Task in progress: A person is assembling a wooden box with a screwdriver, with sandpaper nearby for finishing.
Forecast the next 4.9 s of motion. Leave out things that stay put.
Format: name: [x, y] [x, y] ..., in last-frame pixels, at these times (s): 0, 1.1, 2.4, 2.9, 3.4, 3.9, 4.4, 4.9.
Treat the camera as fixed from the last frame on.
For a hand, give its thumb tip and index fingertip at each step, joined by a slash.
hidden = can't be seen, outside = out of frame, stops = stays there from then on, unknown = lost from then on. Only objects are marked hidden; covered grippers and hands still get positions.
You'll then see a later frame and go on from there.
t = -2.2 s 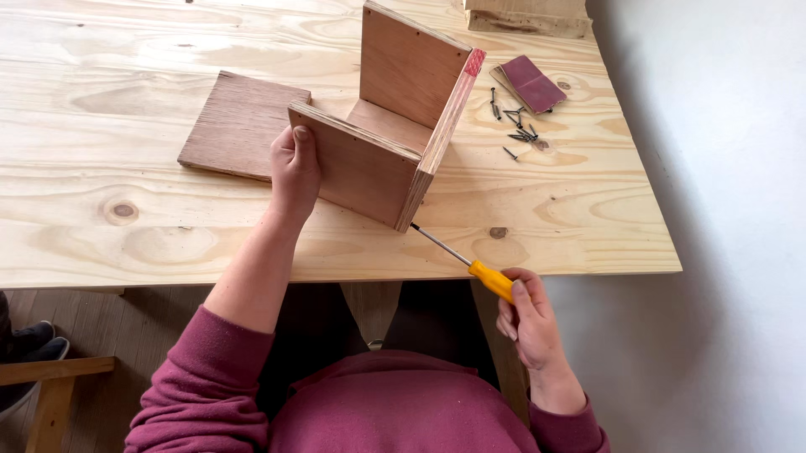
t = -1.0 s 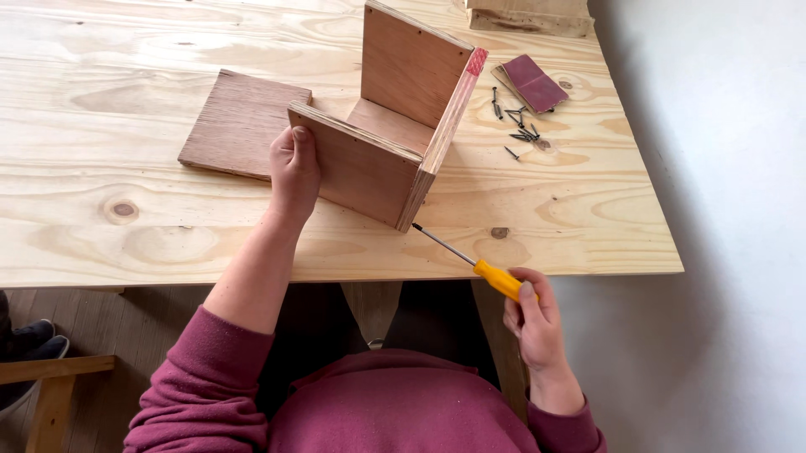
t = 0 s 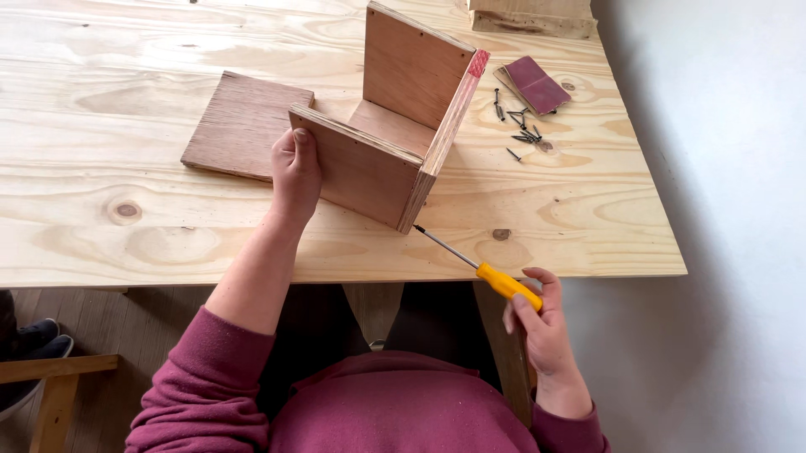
small plywood panel with corner holes: [355, 169] [353, 169] [353, 166] [352, 167] [243, 53] [281, 60] [286, 72] [286, 72]
left hand: [295, 125]/[309, 151] [294, 127]/[308, 153] [293, 126]/[307, 153] [293, 128]/[308, 153] [164, 25]/[205, 43] [253, 76]/[244, 64] [312, 119]/[285, 101] [413, 214]/[410, 177]

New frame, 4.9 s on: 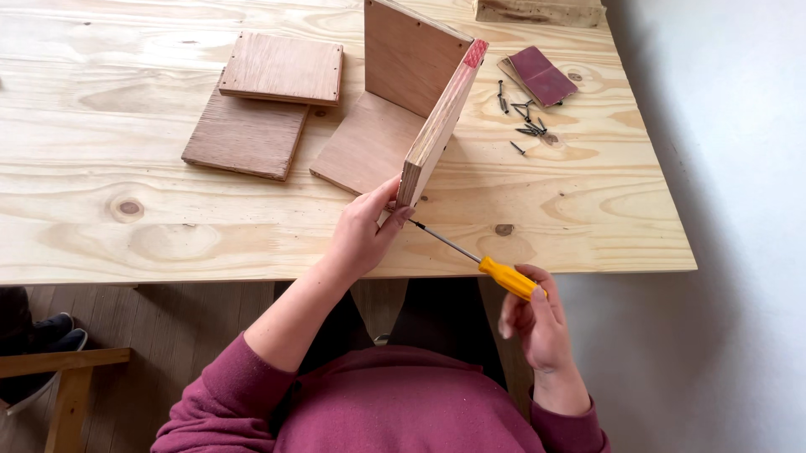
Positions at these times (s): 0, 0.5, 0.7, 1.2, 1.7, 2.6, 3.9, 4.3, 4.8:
yellow-handled screwdriver: [487, 266] [585, 206] [571, 190] [572, 193] [572, 193] [572, 193] hidden [568, 197] [538, 224]
plywood box assembly with red-marked edge: [413, 120] [409, 118] [410, 118] [411, 118] [412, 119] [410, 120] [407, 119] [407, 120] [399, 140]
black screw: [414, 223] [411, 222] [411, 222] [412, 220] [412, 220] [414, 225] [514, 141] [519, 146] [519, 146]
left hand: [411, 211]/[407, 173] [408, 210]/[404, 172] [405, 212]/[403, 175] [406, 212]/[404, 173] [407, 212]/[404, 173] [408, 212]/[404, 175] [410, 213]/[407, 175] [388, 211]/[384, 175] [334, 190]/[329, 80]
right hand: [530, 292]/[525, 268] [583, 235]/[595, 216] [545, 228]/[558, 208] [417, 214]/[415, 225] [412, 220]/[411, 229] [404, 231]/[418, 225] [507, 144]/[522, 151] [562, 213]/[583, 197] [539, 249]/[547, 237]

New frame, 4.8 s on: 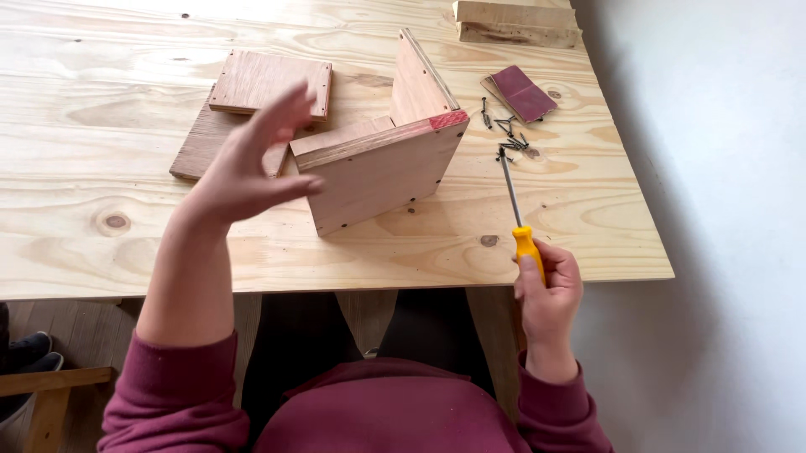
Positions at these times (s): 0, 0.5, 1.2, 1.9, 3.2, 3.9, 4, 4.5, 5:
yellow-handled screwdriver: [523, 233] [496, 223] [517, 212] [510, 214] [516, 214] [514, 220] [518, 216] stops
left hand: [325, 202]/[320, 96] [419, 150]/[458, 84] [419, 139]/[459, 93] [420, 137]/[456, 94] [428, 134]/[457, 93] [435, 133]/[459, 92] [430, 135]/[458, 93] [422, 148]/[456, 93] [424, 148]/[456, 93]
right hand: [525, 257]/[533, 246] [497, 246]/[512, 234] [532, 222]/[541, 212] [554, 251]/[562, 248] [566, 253]/[566, 232] [540, 252]/[552, 249] [543, 253]/[562, 245] [571, 253]/[584, 241] [581, 259]/[570, 237]

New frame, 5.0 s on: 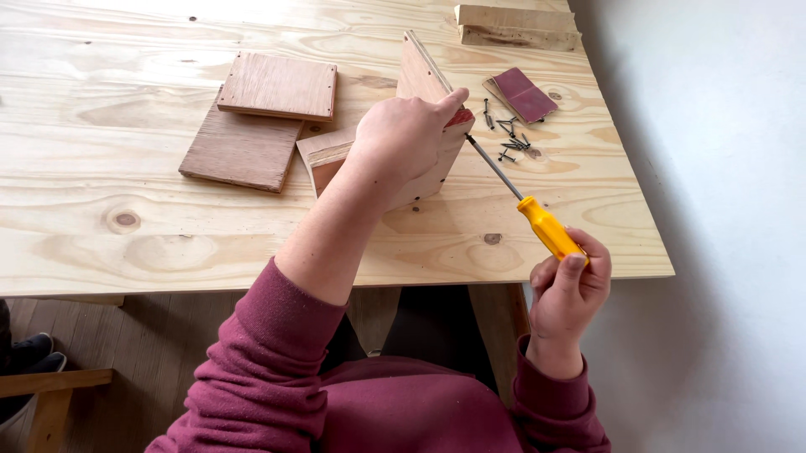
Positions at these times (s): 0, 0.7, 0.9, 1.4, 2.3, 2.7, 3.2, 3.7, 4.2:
right hand: [582, 254]/[572, 232] [573, 248]/[587, 221] [576, 246]/[571, 224] [577, 248]/[583, 233] [582, 254]/[586, 234] [579, 252]/[591, 225] [578, 253]/[603, 230] [580, 256]/[609, 231] [583, 267]/[569, 231]

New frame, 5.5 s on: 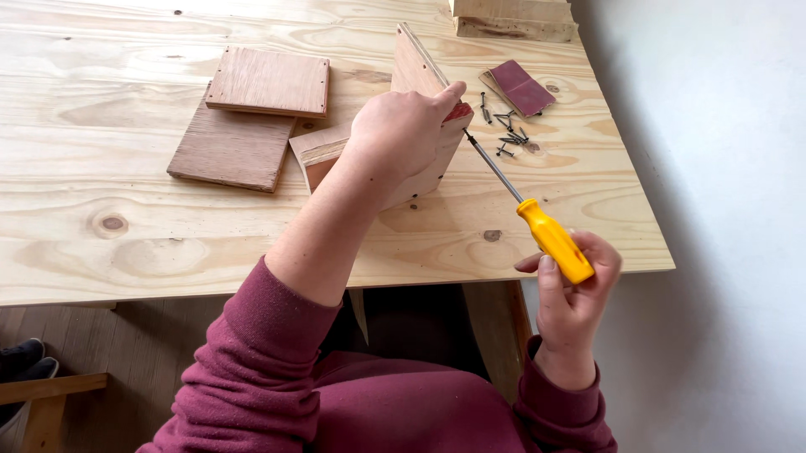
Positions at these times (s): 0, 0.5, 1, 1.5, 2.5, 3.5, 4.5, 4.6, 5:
yellow-handled screwdriver: [528, 208] [523, 213] [530, 210] [529, 206] [488, 195] hidden hidden hidden hidden
black screw: [467, 133] [470, 134] [468, 136] [468, 135] [465, 136] [466, 133] [467, 138] [470, 139] [484, 149]
left hand: [438, 126]/[458, 86] [435, 126]/[457, 89] [431, 127]/[456, 88] [424, 131]/[456, 90] [422, 144]/[449, 87] [443, 134]/[458, 88] [448, 124]/[458, 85] [443, 131]/[457, 87] [449, 129]/[457, 83]
right hand: [546, 262]/[582, 246] [542, 267]/[563, 241] [573, 268]/[590, 253] [556, 263]/[579, 241] [483, 220]/[495, 193] [462, 134]/[457, 160] [467, 144]/[474, 166] [465, 141]/[475, 167] [473, 138]/[475, 155]

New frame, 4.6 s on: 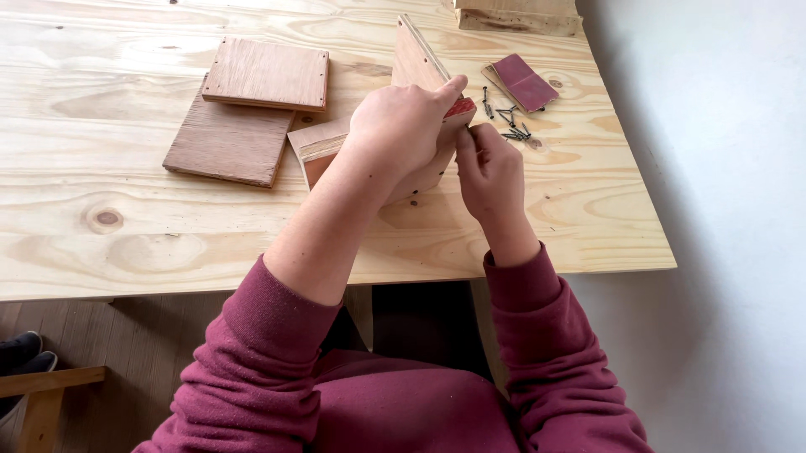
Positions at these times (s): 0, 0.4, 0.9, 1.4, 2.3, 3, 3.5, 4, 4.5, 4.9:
yellow-handled screwdriver: hidden hidden [486, 190] [486, 190] [486, 190] [489, 192] [486, 235] [481, 238] [489, 236] [489, 235]
black screw: [473, 135] [487, 145] [500, 154] [510, 161] [504, 169] stops
left hand: [445, 126]/[460, 80] [452, 124]/[460, 77] [424, 144]/[449, 82] [423, 150]/[449, 82] [419, 145]/[440, 90] [424, 136]/[424, 107] [422, 137]/[418, 108] stops
right hand: [468, 136]/[478, 163] [476, 133]/[477, 151] [528, 151]/[527, 158] [506, 164]/[510, 158] [506, 158]/[507, 154] [495, 229]/[505, 214] [505, 271]/[514, 248] [498, 276]/[508, 253] [516, 266]/[510, 247] [506, 273]/[510, 250]

